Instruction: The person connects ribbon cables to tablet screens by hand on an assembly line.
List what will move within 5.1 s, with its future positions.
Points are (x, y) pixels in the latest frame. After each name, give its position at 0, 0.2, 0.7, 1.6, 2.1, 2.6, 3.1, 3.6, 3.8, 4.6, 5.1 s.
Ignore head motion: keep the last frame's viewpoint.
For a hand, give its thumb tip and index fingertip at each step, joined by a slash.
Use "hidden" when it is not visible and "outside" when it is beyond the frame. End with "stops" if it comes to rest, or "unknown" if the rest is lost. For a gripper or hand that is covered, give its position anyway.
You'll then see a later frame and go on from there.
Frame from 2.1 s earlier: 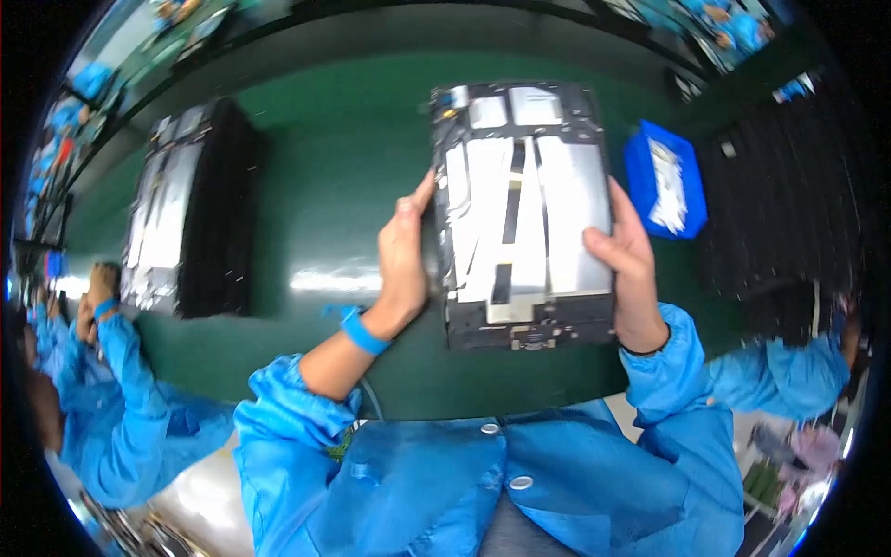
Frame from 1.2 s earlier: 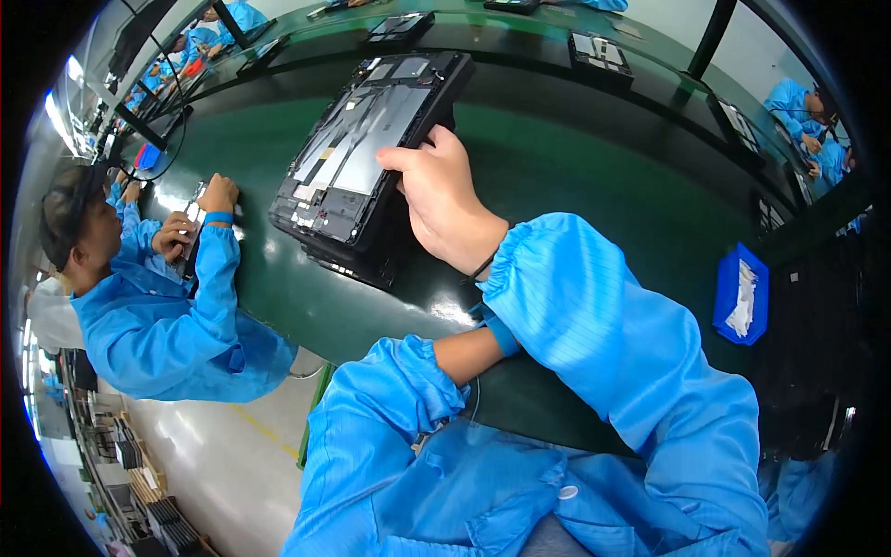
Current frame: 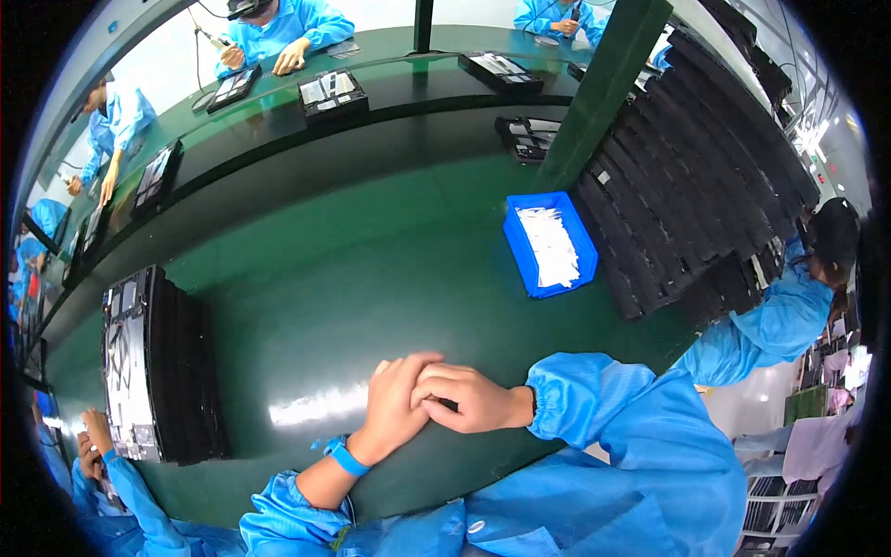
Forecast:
tablet screen assembly on black tray: (535, 139) (535, 139) (535, 139) (512, 161) (513, 151) (383, 186) (425, 361) (426, 371) stops
left hand: (436, 391)/(434, 356) (431, 398)/(438, 365) (433, 391)/(437, 374) (440, 394)/(443, 385) (440, 385)/(442, 380) (408, 359)/(331, 307) (428, 457)/(358, 390) (422, 463)/(383, 404) (425, 401)/(409, 381) (440, 459)/(446, 464) (421, 388)/(412, 385)
right hand: (425, 408)/(419, 403) (422, 413)/(416, 408) (401, 335)/(396, 332) (530, 101)/(537, 104) (495, 112)/(485, 110) (448, 155)/(427, 140) (468, 314)/(463, 287) (487, 354)/(480, 315) (482, 367)/(467, 352) (448, 391)/(450, 388) (513, 321)/(506, 304)

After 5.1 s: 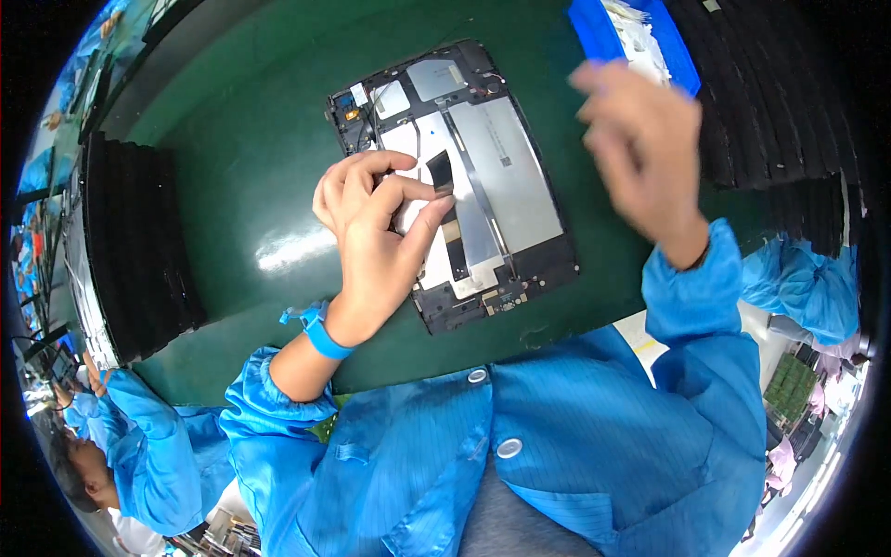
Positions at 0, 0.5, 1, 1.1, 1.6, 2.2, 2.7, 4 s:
left hand: (443, 208)/(430, 203) (446, 208)/(434, 198) (439, 206)/(426, 175) (475, 243)/(457, 204) (491, 293)/(504, 286) (484, 202)/(474, 204) (479, 197)/(464, 201) (480, 200)/(466, 205)
right hand: (592, 130)/(588, 99) (504, 327)/(472, 290) (502, 244)/(506, 222) (505, 253)/(516, 242) (515, 276)/(515, 263) (603, 140)/(606, 120) (524, 277)/(523, 267) (518, 276)/(523, 268)

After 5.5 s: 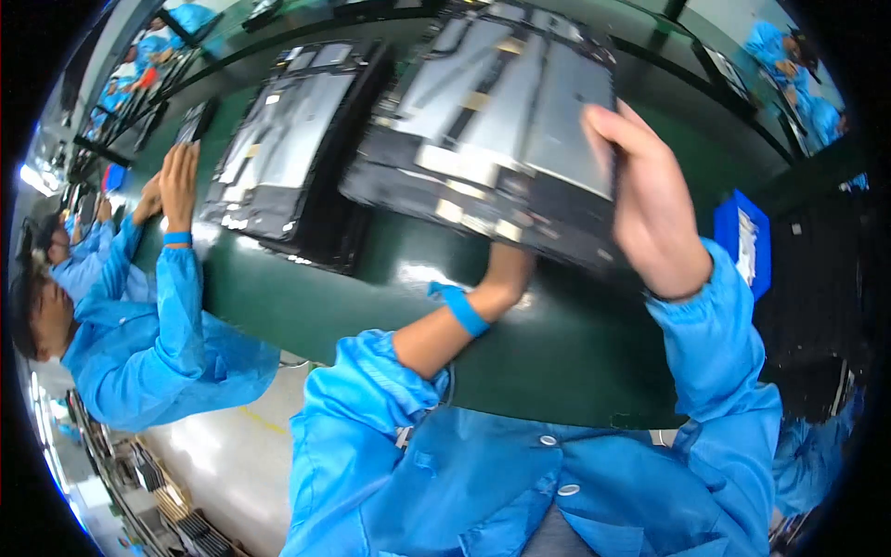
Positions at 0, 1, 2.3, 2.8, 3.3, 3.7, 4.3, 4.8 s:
tablet screen assembly on black tray: (494, 125) (296, 124) stops
left hand: (545, 226)/(548, 219) (570, 263)/(578, 241) (635, 280)/(645, 244) (609, 287)/(621, 260) (574, 269)/(589, 226) (589, 284)/(603, 259) (582, 275)/(600, 253) (601, 292)/(623, 267)
right hand: (595, 112)/(575, 95) (589, 254)/(583, 212) (619, 298)/(604, 272) (595, 318)/(588, 296) (593, 283)/(609, 240) (580, 280)/(590, 237) (600, 266)/(605, 243) (623, 298)/(639, 255)

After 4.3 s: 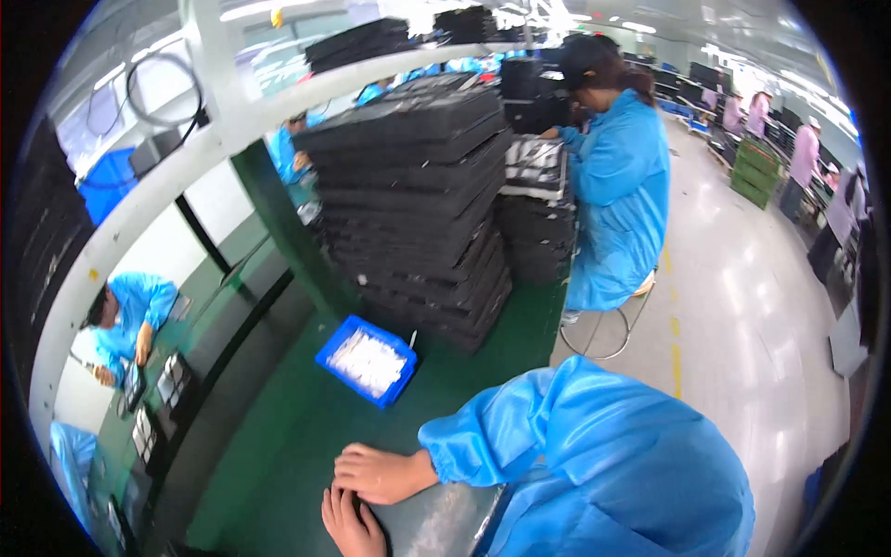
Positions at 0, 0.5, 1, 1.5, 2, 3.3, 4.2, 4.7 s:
right hand: (362, 493)/(342, 486) (382, 494)/(345, 476) (392, 494)/(357, 481) (392, 495)/(352, 482) (387, 494)/(347, 478) (387, 495)/(341, 480) stops

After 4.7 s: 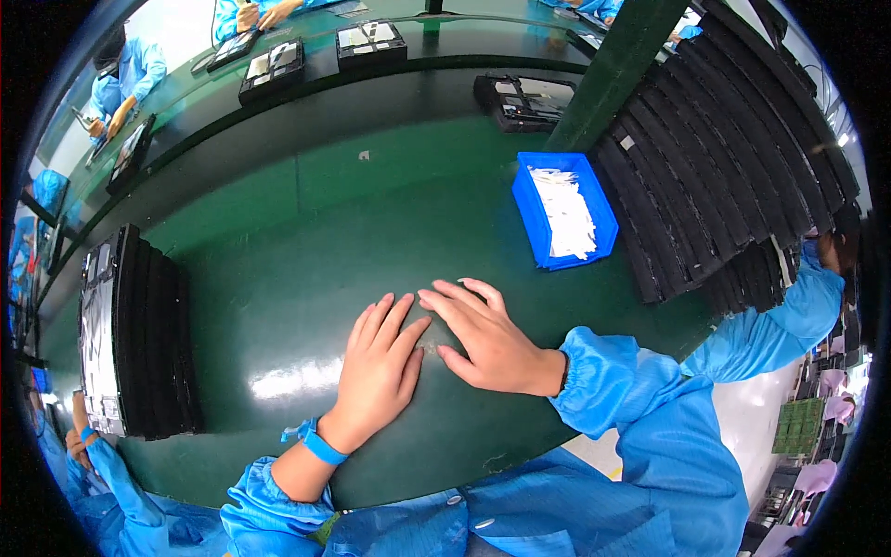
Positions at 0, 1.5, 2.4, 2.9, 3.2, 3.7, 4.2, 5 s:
tablet screen assembly on black tray: (530, 103) (562, 112) (446, 54) (407, 244) (422, 316) (423, 324) stops
right hand: (446, 352)/(426, 298) (581, 81)/(591, 83) (471, 38)/(459, 22) (458, 159)/(440, 157) (473, 284)/(469, 247) (479, 314)/(498, 256) (472, 314)/(461, 298) (443, 386)/(437, 374)

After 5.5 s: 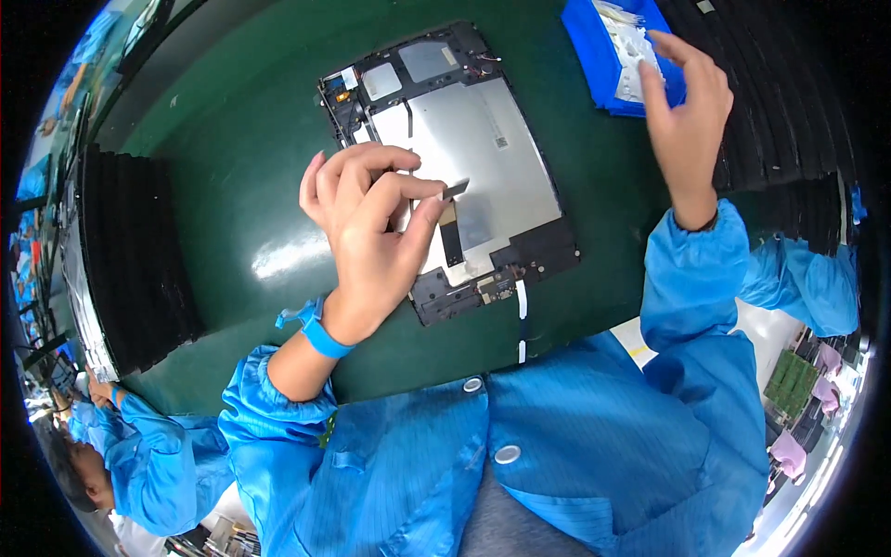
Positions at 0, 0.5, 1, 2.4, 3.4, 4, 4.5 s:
left hand: (436, 203)/(434, 197) (435, 196)/(424, 181) (448, 244)/(469, 235) (477, 191)/(469, 193) (476, 190)/(464, 191) stops
right hand: (642, 69)/(649, 51) (493, 282)/(460, 240) (526, 289)/(509, 289) (658, 79)/(661, 64) (517, 258)/(518, 250) stops

